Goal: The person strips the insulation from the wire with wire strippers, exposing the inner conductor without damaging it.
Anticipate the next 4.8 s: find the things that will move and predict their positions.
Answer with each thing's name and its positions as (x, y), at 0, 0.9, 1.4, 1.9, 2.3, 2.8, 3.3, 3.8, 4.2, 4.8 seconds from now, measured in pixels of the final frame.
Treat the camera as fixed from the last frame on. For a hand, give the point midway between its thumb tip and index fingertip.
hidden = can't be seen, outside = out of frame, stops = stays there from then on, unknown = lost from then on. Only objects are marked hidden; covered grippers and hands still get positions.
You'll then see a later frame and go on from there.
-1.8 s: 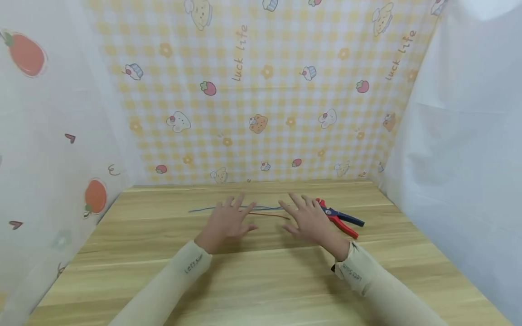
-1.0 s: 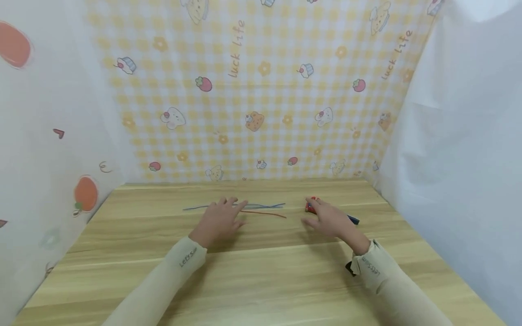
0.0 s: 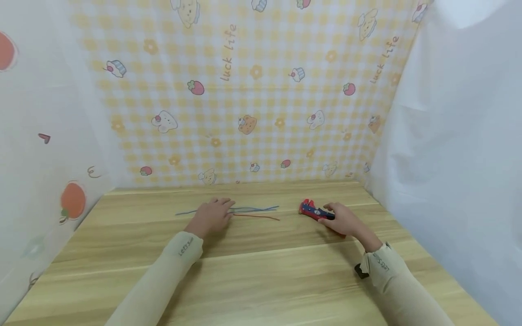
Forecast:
red and blue wire stripper: (321, 215) (321, 214) (321, 216) (322, 217) (323, 216) (323, 216) (322, 211) (313, 208) (308, 208) (309, 212)
left hand: (228, 209) (227, 212) (222, 215) (219, 215) (217, 213) (221, 215) (224, 215) (225, 209) (221, 204) (222, 205)
right hand: (318, 213) (321, 218) (322, 224) (322, 226) (324, 224) (324, 223) (323, 216) (311, 216) (299, 214) (295, 222)

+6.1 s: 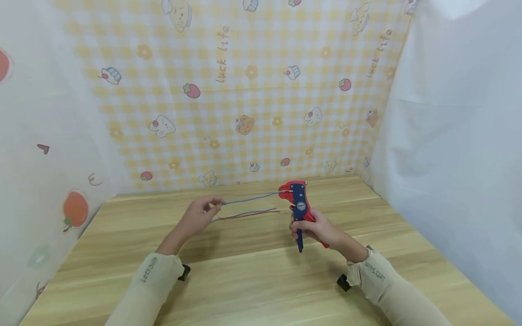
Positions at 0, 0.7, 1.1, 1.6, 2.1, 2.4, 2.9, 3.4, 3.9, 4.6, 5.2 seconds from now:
blue wire: (228, 203) (231, 205) (234, 206) stops
left hand: (218, 206) (221, 207) (225, 208) (228, 206) (225, 207) (226, 209) (225, 208) (228, 210) (252, 205) (258, 205) (259, 205)

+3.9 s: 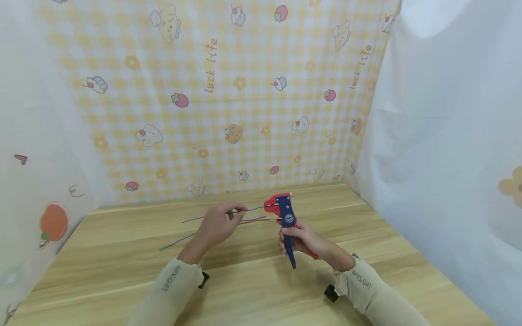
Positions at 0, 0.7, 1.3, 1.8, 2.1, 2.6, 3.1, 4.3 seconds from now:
red and blue wire stripper: (290, 224) (291, 224) (290, 223) (289, 225) (288, 226) (282, 231) stops
blue wire: (228, 213) (228, 213) (225, 214) (224, 216) (221, 217) (219, 221) (217, 226) (210, 247)
left hand: (241, 213) (246, 214) (247, 214) (246, 216) (243, 217) (236, 222) (233, 231) (233, 246)
right hand: (277, 237) (277, 239) (277, 238) (276, 241) (275, 241) (270, 245) stops

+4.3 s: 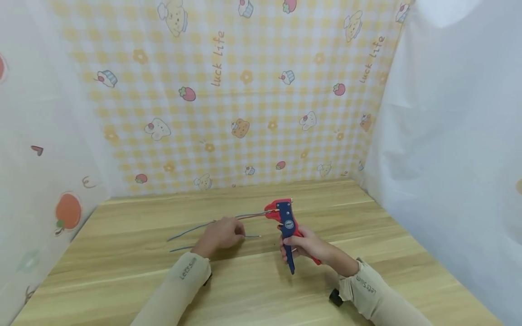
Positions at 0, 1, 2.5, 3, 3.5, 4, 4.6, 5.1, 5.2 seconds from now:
left hand: (238, 241) (236, 239) (226, 216) (227, 218) (226, 220) (225, 221) (220, 218) stops

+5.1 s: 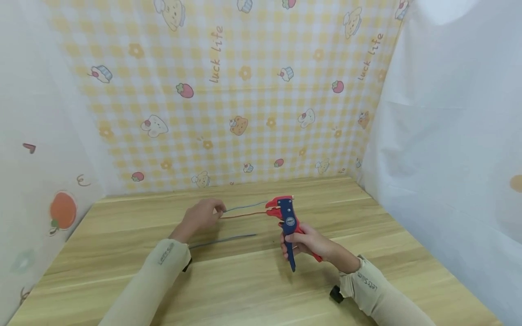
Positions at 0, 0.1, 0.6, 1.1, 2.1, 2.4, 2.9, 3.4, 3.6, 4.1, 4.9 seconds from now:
blue wire: (219, 213) (219, 212) (219, 212) (218, 215) (221, 218) (221, 217) (220, 219) (215, 221) stops
left hand: (218, 214) (217, 215) (215, 216) (213, 218) (216, 221) (216, 222) (224, 222) (245, 216) (247, 215) (248, 215) (243, 216)

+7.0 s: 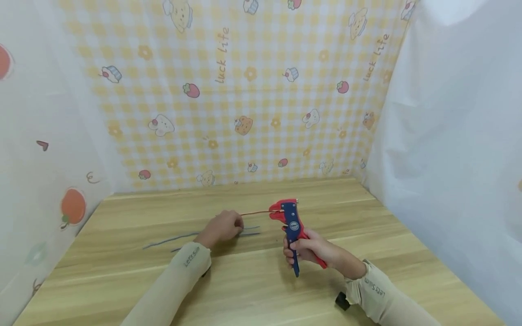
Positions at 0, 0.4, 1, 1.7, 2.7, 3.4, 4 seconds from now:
left hand: (237, 232) (236, 233) (237, 223) (238, 214) (237, 217) (234, 219) (233, 223)

